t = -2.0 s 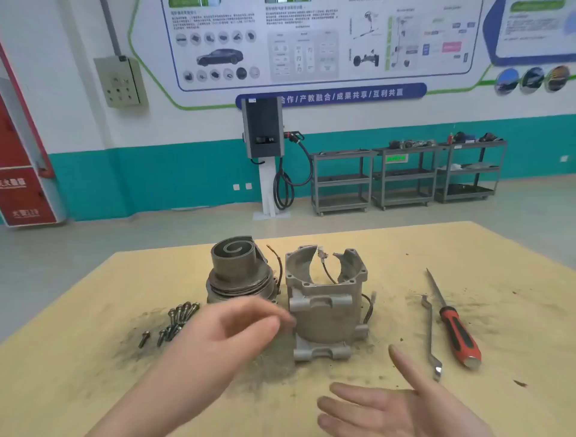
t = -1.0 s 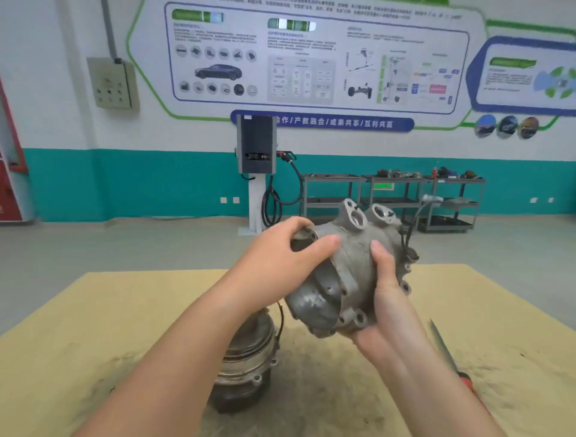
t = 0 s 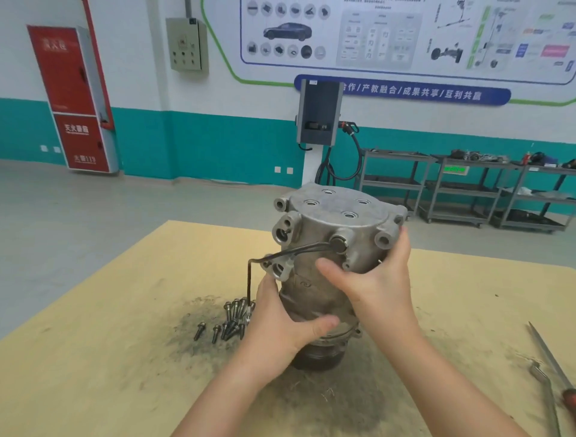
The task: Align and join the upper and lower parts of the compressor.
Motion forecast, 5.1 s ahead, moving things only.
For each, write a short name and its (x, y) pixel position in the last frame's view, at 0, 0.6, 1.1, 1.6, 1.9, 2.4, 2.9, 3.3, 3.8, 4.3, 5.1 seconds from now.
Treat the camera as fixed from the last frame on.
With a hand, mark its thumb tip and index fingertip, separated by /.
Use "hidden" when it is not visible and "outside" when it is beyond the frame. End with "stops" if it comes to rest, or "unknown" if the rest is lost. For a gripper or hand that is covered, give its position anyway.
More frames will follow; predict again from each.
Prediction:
gray upper compressor housing: (331, 261) (343, 261) (392, 281) (391, 284) (389, 280) (400, 262) (395, 284) (395, 285) (398, 274) (394, 280) (391, 286)
lower compressor scroll and pulley assembly: (320, 347) (338, 349) (384, 360) (381, 363) (380, 366) (376, 354) (379, 364) (381, 366) (376, 359) (385, 363) (382, 368)
left hand: (345, 325)/(300, 265) (354, 333)/(323, 266) (423, 376)/(334, 281) (382, 364)/(362, 302) (389, 365)/(358, 291) (360, 350)/(326, 285) (397, 371)/(364, 296) (387, 362)/(356, 298) (370, 353)/(352, 295) (390, 373)/(354, 303) (398, 364)/(337, 290)
right hand: (314, 271)/(382, 208) (320, 263)/(395, 205) (378, 295)/(444, 239) (397, 293)/(439, 235) (378, 285)/(445, 235) (415, 265)/(466, 219) (393, 296)/(442, 238) (396, 296)/(445, 238) (406, 284)/(452, 228) (402, 289)/(442, 230) (375, 290)/(445, 243)

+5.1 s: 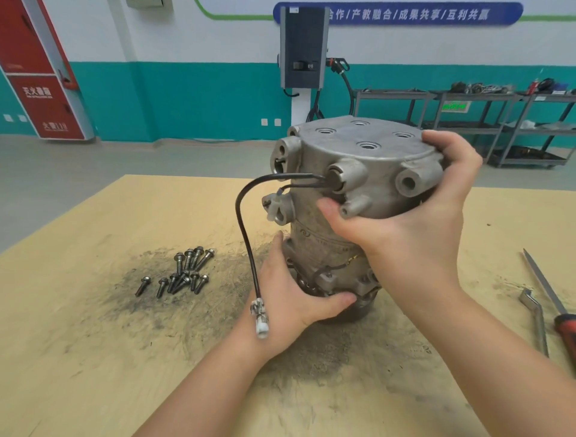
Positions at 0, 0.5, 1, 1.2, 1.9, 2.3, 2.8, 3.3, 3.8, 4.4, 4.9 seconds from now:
left hand: (360, 303)/(299, 228) (339, 294)/(310, 239) (352, 298)/(304, 262) (357, 300)/(305, 262) (317, 279)/(289, 283) (324, 269)/(293, 269) (357, 301)/(309, 231) (356, 308)/(312, 231) (359, 309)/(301, 254) (309, 274)/(302, 291) (313, 260)/(295, 270)
right hand: (321, 213)/(417, 138) (325, 213)/(395, 139) (323, 213)/(407, 140) (326, 207)/(392, 143) (360, 212)/(420, 137) (356, 207)/(421, 137) (334, 212)/(416, 137) (337, 208)/(426, 130) (328, 211)/(395, 140) (367, 208)/(414, 138) (344, 212)/(420, 137)

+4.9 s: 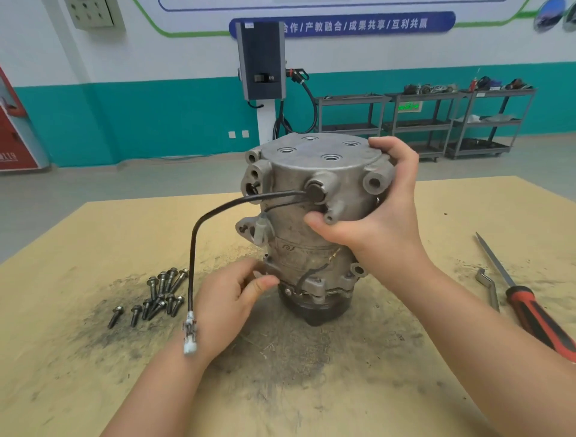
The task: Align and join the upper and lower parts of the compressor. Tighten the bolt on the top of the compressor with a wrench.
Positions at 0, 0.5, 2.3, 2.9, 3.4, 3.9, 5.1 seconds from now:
silver offset ring wrench: (493, 299) (493, 299) (493, 299) hidden hidden (458, 121) (345, 1)
steel hex bolt: hidden hidden hidden hidden hidden (298, 127) (311, 111)
left hand: (283, 268)/(269, 280) (309, 284)/(282, 314) (279, 262)/(265, 286) unknown
right hand: (306, 220)/(365, 145) (278, 214)/(367, 145) (481, 260)/(507, 281) unknown

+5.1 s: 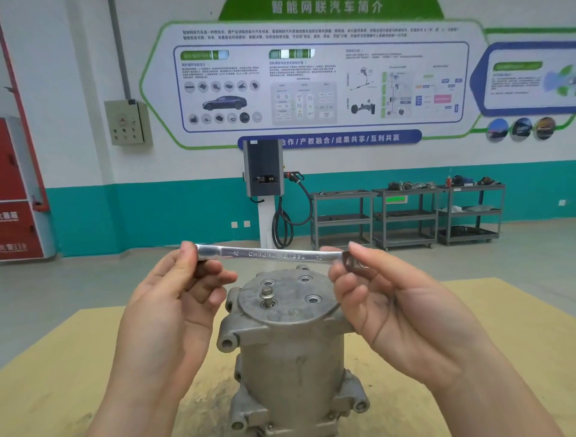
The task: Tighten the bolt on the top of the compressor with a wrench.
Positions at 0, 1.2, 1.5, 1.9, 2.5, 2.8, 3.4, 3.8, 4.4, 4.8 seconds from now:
silver offset ring wrench: (275, 255) (402, 272) (318, 337) (262, 260) (405, 287) (247, 312) (367, 258) (230, 306) (373, 259) (238, 317)
steel hex bolt: (267, 294) (308, 295) (314, 291) (320, 286) (310, 293) (315, 290) (322, 285) stops
left hand: (192, 245)/(205, 258) (303, 368)/(234, 241) (285, 361)/(232, 253) (285, 333)/(256, 301) (273, 331)/(253, 297) (283, 329)/(266, 295) (269, 333)/(252, 297) (283, 331)/(263, 294) (274, 336)/(251, 298) (277, 330)/(266, 287)
right hand: (354, 253)/(339, 259) (377, 266)/(378, 243) (284, 309)/(288, 302) (249, 260)/(261, 261) (388, 272)/(407, 273) (249, 312)/(247, 310) (361, 245)/(353, 244) (218, 312)/(215, 308) (372, 247)/(369, 239) (224, 326)/(210, 315)

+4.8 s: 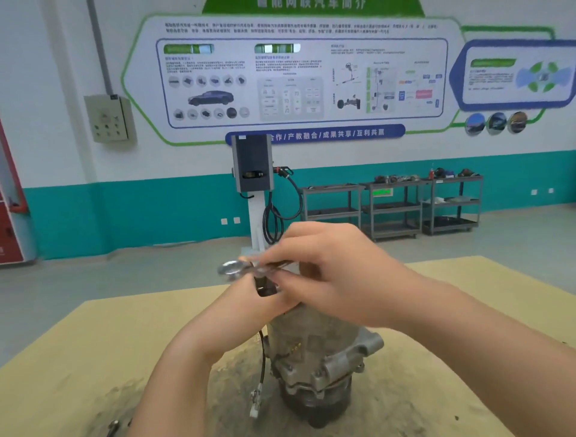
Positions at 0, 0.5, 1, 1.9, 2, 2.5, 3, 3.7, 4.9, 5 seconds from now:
silver offset ring wrench: (284, 262) (343, 224) (292, 265) (349, 280) (274, 261) (391, 231) (273, 235) (294, 270) (311, 230) (332, 228)
left hand: (305, 284)/(289, 253) (302, 283)/(275, 262) (305, 286)/(287, 266) (300, 284)/(279, 260) (305, 285)/(285, 259) (297, 285)/(276, 259) (296, 289)/(275, 260) (305, 292)/(281, 263) (294, 290)/(274, 260) (295, 289)/(276, 260)
right hand: (268, 275)/(253, 268) (334, 223)/(328, 218) (280, 273)/(264, 267) (324, 275)/(315, 274) (272, 261)/(267, 260) (377, 225)/(381, 224) (265, 230)/(269, 230) (282, 278)/(285, 274) (294, 223)/(296, 224) (323, 217)/(321, 219)

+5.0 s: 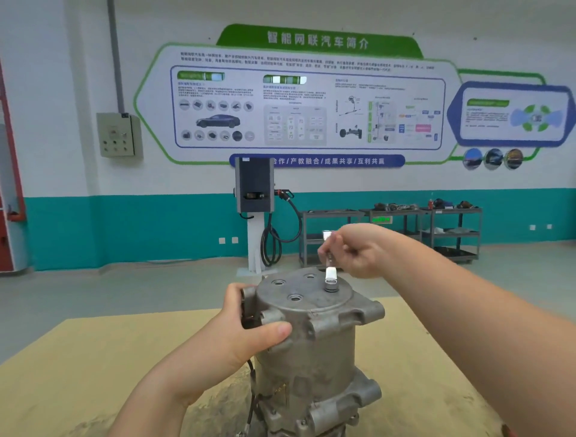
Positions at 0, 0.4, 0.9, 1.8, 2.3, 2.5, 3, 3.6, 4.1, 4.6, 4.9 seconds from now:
silver offset ring wrench: (329, 258) (335, 320) (261, 274) (289, 210) (382, 247) (398, 250) (411, 248) (376, 250) (382, 254) (411, 281) (288, 338)
steel hex bolt: hidden hidden hidden (121, 435) (124, 420) (177, 273) (298, 285) (299, 292) (305, 291) (320, 290) hidden
left hand: (285, 325)/(268, 290) (289, 328)/(272, 293) (291, 324)/(265, 276) (135, 400)/(130, 397) (119, 409)/(118, 412) (170, 263)/(169, 260) (292, 272)/(302, 270) (282, 264)/(276, 256) (318, 307)/(294, 291) (293, 297)/(244, 248) (298, 349)/(270, 283)
right hand: (320, 245)/(317, 248) (314, 325)/(308, 322) (235, 279)/(242, 277) (257, 204)/(252, 205) (389, 225)/(379, 227) (402, 239)/(396, 227) (419, 240)/(424, 238) (380, 239)/(380, 229) (390, 242)/(389, 234) (420, 272)/(420, 267) (262, 323)/(272, 330)

